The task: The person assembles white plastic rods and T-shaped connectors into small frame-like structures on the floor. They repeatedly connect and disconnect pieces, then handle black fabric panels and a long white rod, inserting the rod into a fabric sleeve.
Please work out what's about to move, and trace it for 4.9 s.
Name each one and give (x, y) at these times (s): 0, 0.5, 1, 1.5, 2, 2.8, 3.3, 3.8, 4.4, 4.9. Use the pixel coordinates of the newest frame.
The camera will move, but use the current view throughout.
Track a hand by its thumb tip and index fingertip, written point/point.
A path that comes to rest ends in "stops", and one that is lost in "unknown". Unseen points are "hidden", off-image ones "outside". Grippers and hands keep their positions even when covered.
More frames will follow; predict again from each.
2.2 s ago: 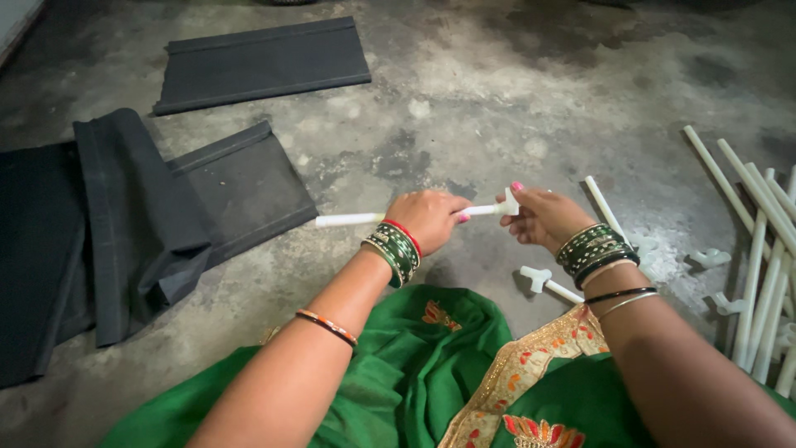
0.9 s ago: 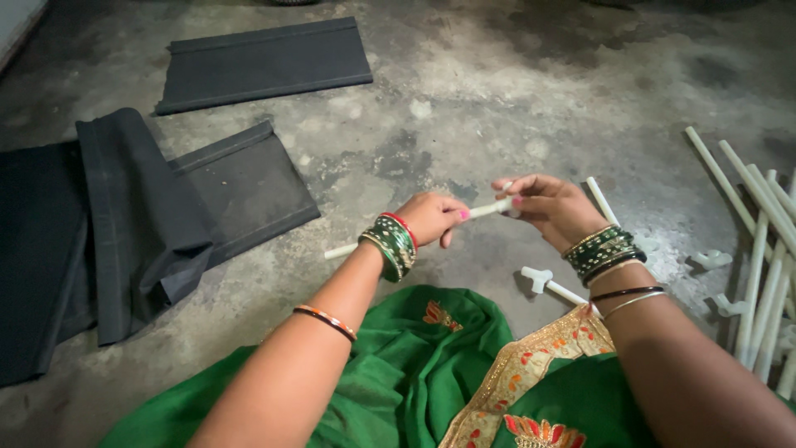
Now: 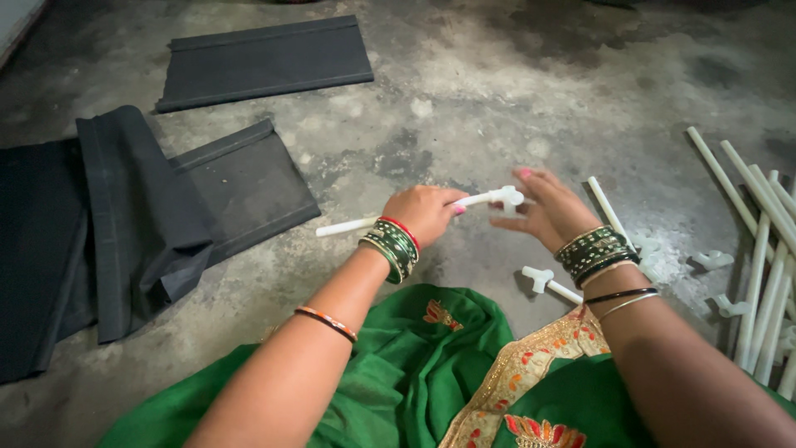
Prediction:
left hand: (461, 206)/(465, 199) (468, 208)/(469, 208) (462, 214)/(462, 221) (468, 208)/(471, 208) (468, 212)/(471, 204) (462, 206)/(471, 212) (467, 209)/(472, 208) (463, 204)/(467, 206) (463, 206)/(466, 216) (459, 205)/(459, 214)
right hand: (525, 182)/(515, 182) (523, 189)/(518, 178) (517, 204)/(513, 185) (517, 190)/(509, 191) (513, 189)/(503, 201) (510, 205)/(503, 189) (526, 190)/(511, 180) (514, 188)/(496, 188) (519, 197)/(512, 176) (516, 198)/(511, 189)

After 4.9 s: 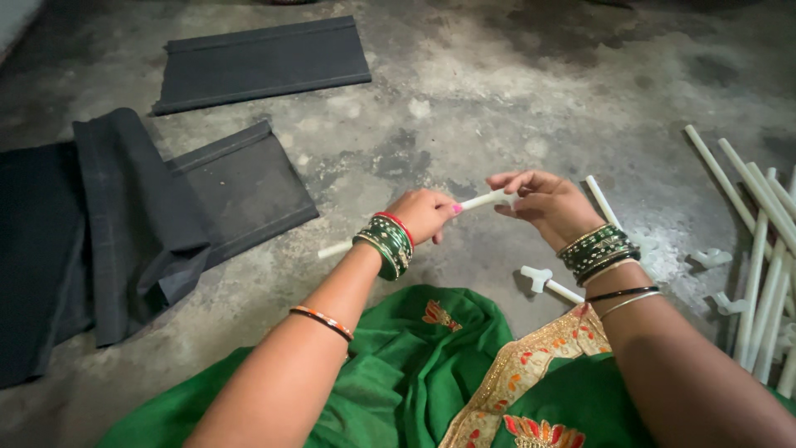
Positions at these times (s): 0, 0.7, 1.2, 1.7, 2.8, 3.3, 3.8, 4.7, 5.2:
short white plastic rod: (414, 223) (414, 218) (402, 235) (409, 235) (437, 256) (523, 259) (518, 241) (510, 253) (510, 253)
white plastic connector: (507, 197) (507, 184) (513, 237) (518, 274) hidden hidden hidden hidden hidden
left hand: (455, 206)/(455, 215) (458, 207)/(458, 210) (453, 205)/(460, 219) (449, 236)/(456, 227) (471, 274)/(467, 279) (551, 289)/(546, 290) (531, 236)/(538, 227) (438, 180)/(430, 178) (362, 151)/(358, 131)
right hand: (512, 198)/(506, 190) (524, 187)/(505, 169) (508, 205)/(503, 184) (513, 264)/(517, 245) (527, 318)/(511, 284) (597, 269)/(602, 253) (540, 221)/(549, 203) (473, 199)/(482, 131) (461, 180)/(469, 87)

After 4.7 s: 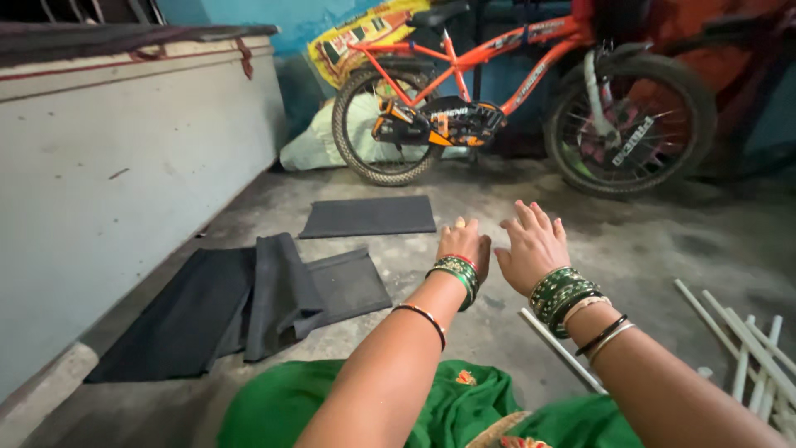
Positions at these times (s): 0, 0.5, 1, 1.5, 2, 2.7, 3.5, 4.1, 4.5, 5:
flat black fabric panel: (371, 217) (371, 217) (371, 217) (371, 217) (371, 217) (358, 200) (468, 238) (550, 239) (562, 230) (684, 240)
crumpled black fabric panel: (281, 294) (281, 294) (281, 294) (281, 294) (281, 294) (281, 294) (347, 263) (463, 260) (479, 274) (479, 274)
dark black fabric panel: (180, 314) (180, 314) (180, 314) (180, 314) (180, 314) (180, 314) (180, 314) (401, 243) (417, 251) (417, 251)
dusty black fabric panel: (345, 286) (345, 286) (345, 286) (345, 286) (345, 286) (345, 286) (345, 286) (522, 289) (547, 300) (547, 300)
left hand: (484, 250)/(480, 251) (448, 228)/(447, 221) (405, 242)/(405, 237) (362, 232)/(362, 231) (362, 204)/(358, 187) (321, 210)/(318, 202) (364, 284)/(340, 266) (476, 286)/(456, 259) (552, 238)/(572, 209) (623, 204)/(623, 193)
right hand: (498, 253)/(503, 224) (489, 237)/(494, 202) (451, 250)/(454, 222) (434, 247)/(435, 223) (421, 208)/(420, 176) (388, 237)/(400, 224) (422, 289)/(425, 270) (544, 266)/(536, 260) (583, 233)/(568, 226) (665, 227)/(670, 174)

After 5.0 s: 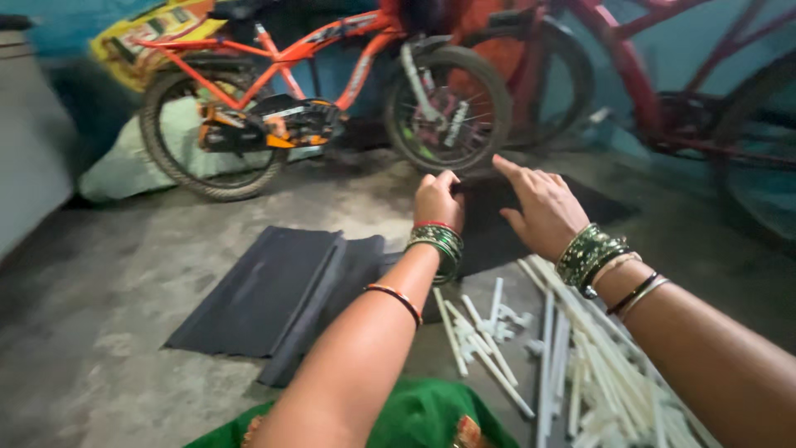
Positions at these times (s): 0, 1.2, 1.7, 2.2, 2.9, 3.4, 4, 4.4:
flat black fabric panel: (516, 218) (447, 228) (418, 285) (386, 283) stops
long white plastic rod: hidden hidden hidden (717, 406) (688, 378) (679, 358) (695, 388) (709, 393)
left hand: (460, 193)/(457, 182) (410, 218)/(414, 212) (396, 318)/(400, 307) (560, 326)/(562, 309) (592, 369)/(592, 350) (597, 371)/(598, 353) (604, 372)/(604, 354) (594, 372)/(591, 352)
right hand: (504, 215)/(498, 158) (595, 272)/(596, 261) (581, 293)/(583, 286) (609, 343)/(609, 329) (674, 387)/(667, 363) (660, 382)/(661, 377) (632, 383)/(648, 379) (631, 388)/(652, 381)

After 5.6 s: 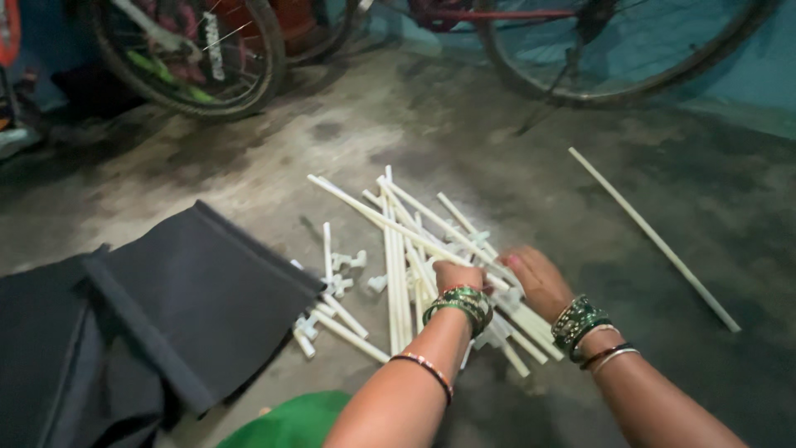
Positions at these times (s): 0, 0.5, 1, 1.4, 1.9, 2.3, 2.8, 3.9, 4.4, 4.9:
long white plastic rod: (654, 239) (654, 239) (654, 239) (654, 239) (703, 190) (723, 227) (673, 239) (428, 176) (401, 178) (391, 205)
long white plastic rod: (413, 234) (517, 239) (579, 227) (601, 218) (625, 217) (629, 221) (618, 219) (428, 145) (350, 139) (325, 213)
left hand: (481, 271)/(457, 265) (530, 321)/(520, 297) (589, 316)/(590, 278) (616, 335)/(612, 299) (616, 306)/(602, 297) (620, 304)/(609, 297) (610, 315)/(590, 280) (455, 219)/(446, 208) (444, 224)/(418, 211) (387, 259)/(402, 251)
right hand: (513, 265)/(505, 262) (683, 321)/(735, 300) (674, 341)/(710, 318) (678, 343)/(724, 315) (733, 297)/(782, 281) (733, 311)/(758, 303) (674, 347)/(699, 334) (501, 265)/(495, 279) (473, 258)/(463, 242) (463, 273)/(461, 258)

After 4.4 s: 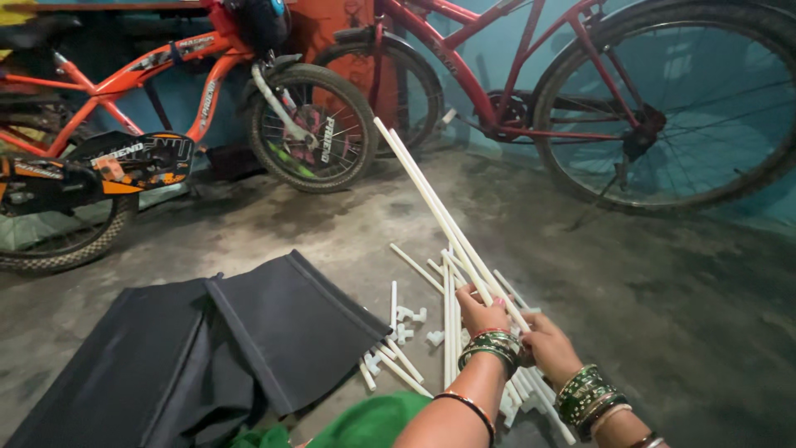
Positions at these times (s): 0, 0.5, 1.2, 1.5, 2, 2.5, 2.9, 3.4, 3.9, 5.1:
flat black fabric panel: (296, 327) (296, 327) (296, 327) (296, 327) (296, 327) (296, 327) (296, 327) (296, 327) (311, 324) (295, 302)
long white plastic rod: (470, 255) (458, 277) (433, 308) (426, 301) (414, 308) stops
long white plastic rod: (438, 221) (402, 276) (403, 309) (402, 307) (366, 263) (260, 245) (189, 259) (150, 328) (186, 311) (218, 311)
left hand: (500, 299)/(478, 285) (442, 326)/(456, 321) (432, 363)/(432, 364) (415, 366)/(435, 360) (414, 307)/(401, 302) (305, 264)/(303, 253) (214, 248)/(219, 248) (193, 319)/(183, 317) (258, 351)/(255, 337) (257, 335)/(247, 335)
right hand: (524, 334)/(515, 319) (513, 348)/(512, 335) (465, 365)/(469, 357) (458, 368)/(458, 358) (427, 333)/(423, 337) (374, 317)/(374, 317) (332, 355)/(331, 342) (306, 378)/(305, 364) (306, 382)/(316, 377) (306, 375)/(310, 390)

